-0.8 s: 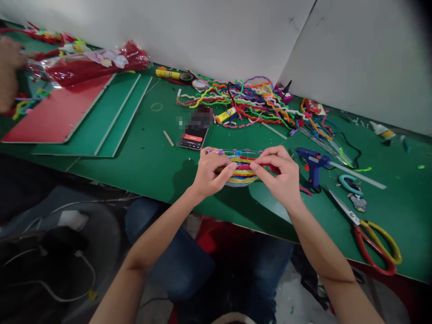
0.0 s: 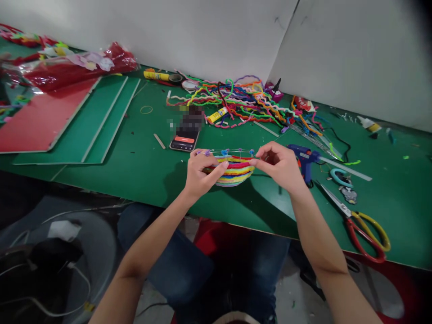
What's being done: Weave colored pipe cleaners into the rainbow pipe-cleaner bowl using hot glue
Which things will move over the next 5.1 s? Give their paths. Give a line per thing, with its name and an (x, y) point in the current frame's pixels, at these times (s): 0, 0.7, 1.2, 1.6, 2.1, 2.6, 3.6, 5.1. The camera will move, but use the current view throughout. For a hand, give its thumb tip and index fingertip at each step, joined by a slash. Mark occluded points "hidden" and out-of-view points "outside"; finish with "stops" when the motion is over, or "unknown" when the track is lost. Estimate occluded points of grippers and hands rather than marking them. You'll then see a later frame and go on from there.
rainbow pipe-cleaner bowl: (231, 169) (229, 168) (227, 167) (224, 163) (223, 159) (226, 158) stops
red pipe cleaner: (244, 165) (243, 164) (241, 163) (240, 158) (233, 167) stops
left hand: (226, 162)/(217, 176) (219, 158)/(210, 171) (216, 156)/(209, 168) (201, 147)/(204, 149) (225, 171)/(222, 165) (224, 170)/(226, 166) (226, 175)/(225, 164) (227, 174)/(219, 160)
right hand: (247, 162)/(258, 158) (248, 162)/(245, 164) (247, 161)/(245, 167) (248, 157)/(245, 163) (239, 167)/(237, 170) stops

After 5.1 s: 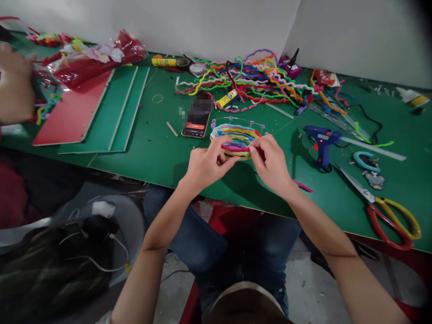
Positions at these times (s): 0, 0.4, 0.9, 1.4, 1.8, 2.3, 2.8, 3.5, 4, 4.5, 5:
rainbow pipe-cleaner bowl: (236, 140) (233, 138) (240, 147) (243, 152) (242, 155) (244, 156) (244, 155) (242, 155) stops
blue hot glue gun: (323, 141) (323, 141) (323, 141) (321, 139) (385, 130) (421, 189) (317, 155) (295, 154) (297, 157) (315, 153) (314, 146)
red pipe cleaner: (244, 149) (241, 152) (275, 144) (291, 147) (288, 152) (309, 149) (304, 138) (291, 132) (295, 132) (301, 132) (303, 128)
left hand: (237, 157)/(229, 144) (237, 155)/(236, 152) (231, 138)/(231, 142) (232, 138)/(230, 148) (230, 144)/(228, 152) (232, 147)/(229, 155) (231, 145)/(230, 152) (232, 146)/(232, 151) (231, 147)/(229, 151) (228, 144)/(227, 150) (222, 142)/(220, 149)
right hand: (251, 148)/(250, 152) (245, 152)/(241, 155) (282, 162)/(290, 167) (306, 146)/(315, 145) (360, 134)/(363, 134) outside/(419, 176) (282, 163)/(302, 160) (277, 162)/(294, 166) (284, 163)/(296, 165) (288, 159)/(305, 161) (288, 152)/(299, 154)

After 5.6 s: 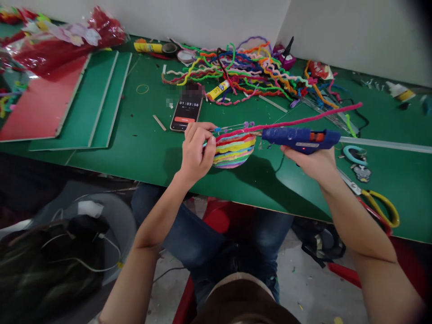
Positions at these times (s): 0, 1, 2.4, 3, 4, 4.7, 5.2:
blue hot glue gun: (302, 139) (304, 151) stops
red pipe cleaner: (294, 123) (302, 125) (255, 137) (265, 137) (264, 138) (266, 139) (271, 142)
right hand: (281, 147)/(290, 149) (326, 177)/(340, 181) (253, 133)/(263, 130) (272, 126)/(269, 132) (269, 121)/(267, 129) (277, 119)/(276, 140) (311, 139)/(309, 147)

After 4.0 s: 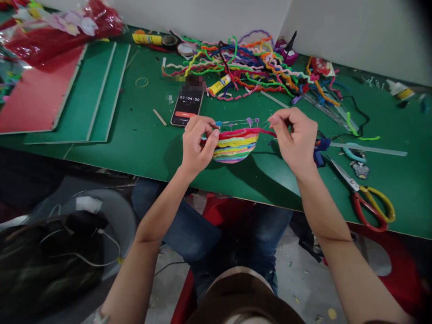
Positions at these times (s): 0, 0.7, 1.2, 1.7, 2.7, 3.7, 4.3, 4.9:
rainbow pipe-cleaner bowl: (234, 144) (235, 143) (234, 144) (233, 144) (226, 142) (226, 140) (227, 137) (222, 136)
red pipe cleaner: (268, 132) (270, 133) (274, 136) (271, 135) (238, 138) (237, 140) (238, 139) (229, 146)
left hand: (217, 130)/(210, 141) (217, 131)/(210, 140) (216, 130)/(210, 140) (216, 129)/(210, 140) (203, 124)/(206, 122) (240, 152)/(227, 141) (237, 152)/(225, 134) (227, 142)/(221, 142)
right hand: (273, 115)/(270, 124) (282, 113)/(279, 135) (315, 133)/(312, 142) (319, 168)/(380, 135) (243, 135)/(244, 124) (239, 135)/(243, 125) (236, 143)/(242, 116) (228, 149)/(236, 122)

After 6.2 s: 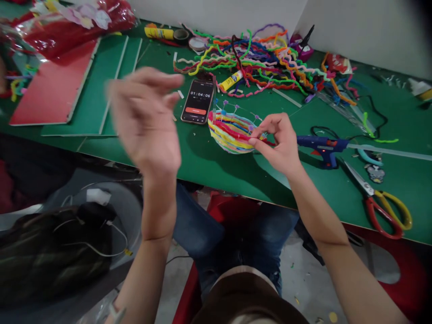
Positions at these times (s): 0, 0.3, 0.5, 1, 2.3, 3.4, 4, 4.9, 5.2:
rainbow pipe-cleaner bowl: (234, 131) (238, 129) (239, 127) (245, 125) (253, 131) (247, 138) (244, 132) stops
red pipe cleaner: (246, 138) (250, 134) (253, 128) (260, 123) (270, 127) (256, 137) (252, 125) (258, 129) (258, 129)
right hand: (248, 141)/(255, 123) (253, 136)/(263, 121) (257, 134)/(267, 115) (264, 129)/(272, 111) (277, 132)/(286, 115) (259, 144)/(266, 126) (247, 144)/(253, 124) (247, 139)/(249, 129) (248, 139)/(249, 130)

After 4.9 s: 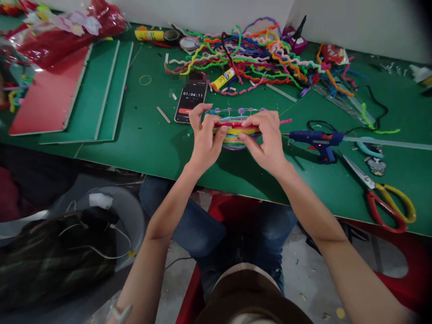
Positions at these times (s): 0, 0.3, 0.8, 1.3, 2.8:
red pipe cleaner: (248, 126) (249, 126) (281, 121) (282, 123) (282, 105)
left hand: (226, 131)/(221, 126) (226, 129)/(222, 124) (233, 131)/(230, 126) (200, 119)/(197, 124) (231, 134)/(230, 126)
right hand: (238, 137)/(240, 127) (238, 137)/(240, 128) (236, 138)/(235, 132) (239, 137)/(240, 126) (243, 127)/(239, 126)

